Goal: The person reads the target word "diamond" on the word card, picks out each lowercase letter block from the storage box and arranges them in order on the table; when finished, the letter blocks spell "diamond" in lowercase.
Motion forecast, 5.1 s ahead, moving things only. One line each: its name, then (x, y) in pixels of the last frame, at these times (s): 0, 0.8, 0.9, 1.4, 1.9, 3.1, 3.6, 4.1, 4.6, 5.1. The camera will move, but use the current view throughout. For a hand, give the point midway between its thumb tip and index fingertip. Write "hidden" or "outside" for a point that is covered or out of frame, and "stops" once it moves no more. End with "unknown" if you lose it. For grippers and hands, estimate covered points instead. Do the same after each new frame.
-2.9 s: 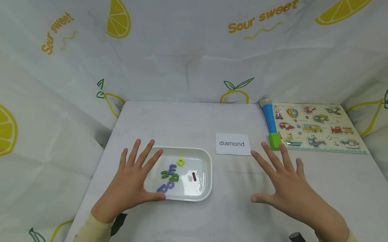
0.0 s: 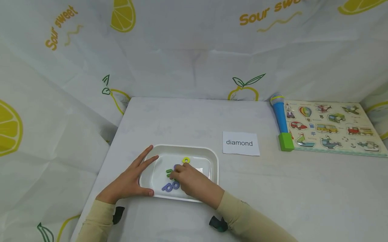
green letter d: hidden (180, 179) (182, 178) (196, 177) (189, 179) (185, 180) (219, 163) (229, 166) stops
right hand: (180, 180) (182, 181) (183, 180) (202, 171) (198, 177) (185, 183) (221, 165) (230, 168) stops

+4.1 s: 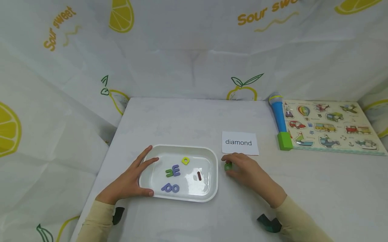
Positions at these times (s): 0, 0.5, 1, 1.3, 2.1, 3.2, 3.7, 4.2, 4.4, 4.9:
dark red letter i: (199, 176) (199, 176) (199, 176) (199, 176) hidden (212, 165) (235, 168) stops
right hand: (229, 168) (229, 168) (228, 168) (224, 166) (196, 177) (209, 168) (237, 161) (235, 163) (235, 165) (233, 167)

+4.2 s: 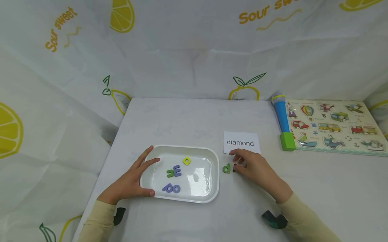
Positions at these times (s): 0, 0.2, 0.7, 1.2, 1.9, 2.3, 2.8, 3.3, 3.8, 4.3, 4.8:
yellow letter a: (187, 161) (187, 161) (187, 161) (187, 161) (187, 161) (190, 161) (195, 162) (199, 162) (246, 163) (239, 169) (239, 168)
right hand: (237, 164) (236, 166) (235, 168) (219, 163) (186, 169) (186, 169) (186, 169) (202, 163) (250, 162) (245, 166) (244, 168)

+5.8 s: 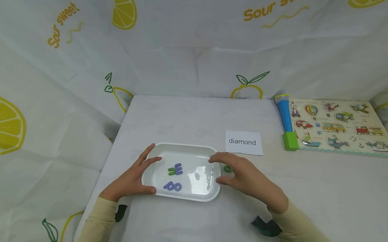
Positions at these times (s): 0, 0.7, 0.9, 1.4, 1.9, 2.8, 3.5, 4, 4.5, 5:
purple letter m: (178, 169) (178, 169) (178, 169) (178, 172) (177, 175) (178, 175) (206, 163) (242, 160) (255, 168) (252, 168)
right hand: (218, 173) (192, 173) (185, 174) (178, 174) (178, 174) (178, 176) (206, 165) (244, 160) (256, 168) (253, 167)

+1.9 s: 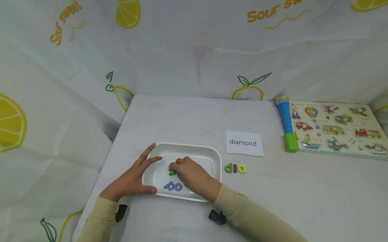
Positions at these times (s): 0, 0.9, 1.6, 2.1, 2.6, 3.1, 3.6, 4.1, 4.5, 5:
purple letter m: (178, 175) (179, 176) (208, 163) (244, 160) (256, 169) (253, 168) stops
right hand: (179, 174) (178, 176) (208, 165) (246, 160) (257, 169) (254, 168) (252, 166) (240, 161) (210, 167) (187, 179)

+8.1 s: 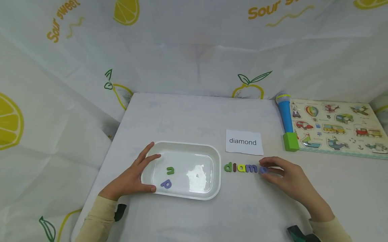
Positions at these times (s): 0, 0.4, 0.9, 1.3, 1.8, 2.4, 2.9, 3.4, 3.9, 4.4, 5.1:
green letter n: (170, 171) (170, 171) (170, 171) (170, 171) (170, 171) (170, 171) (172, 173) (173, 176) (185, 176) (199, 177) (264, 163)
right hand: (267, 171) (265, 169) (262, 168) (258, 168) (231, 164) (184, 174) (174, 183) (177, 181) (177, 187) (197, 177) (266, 160)

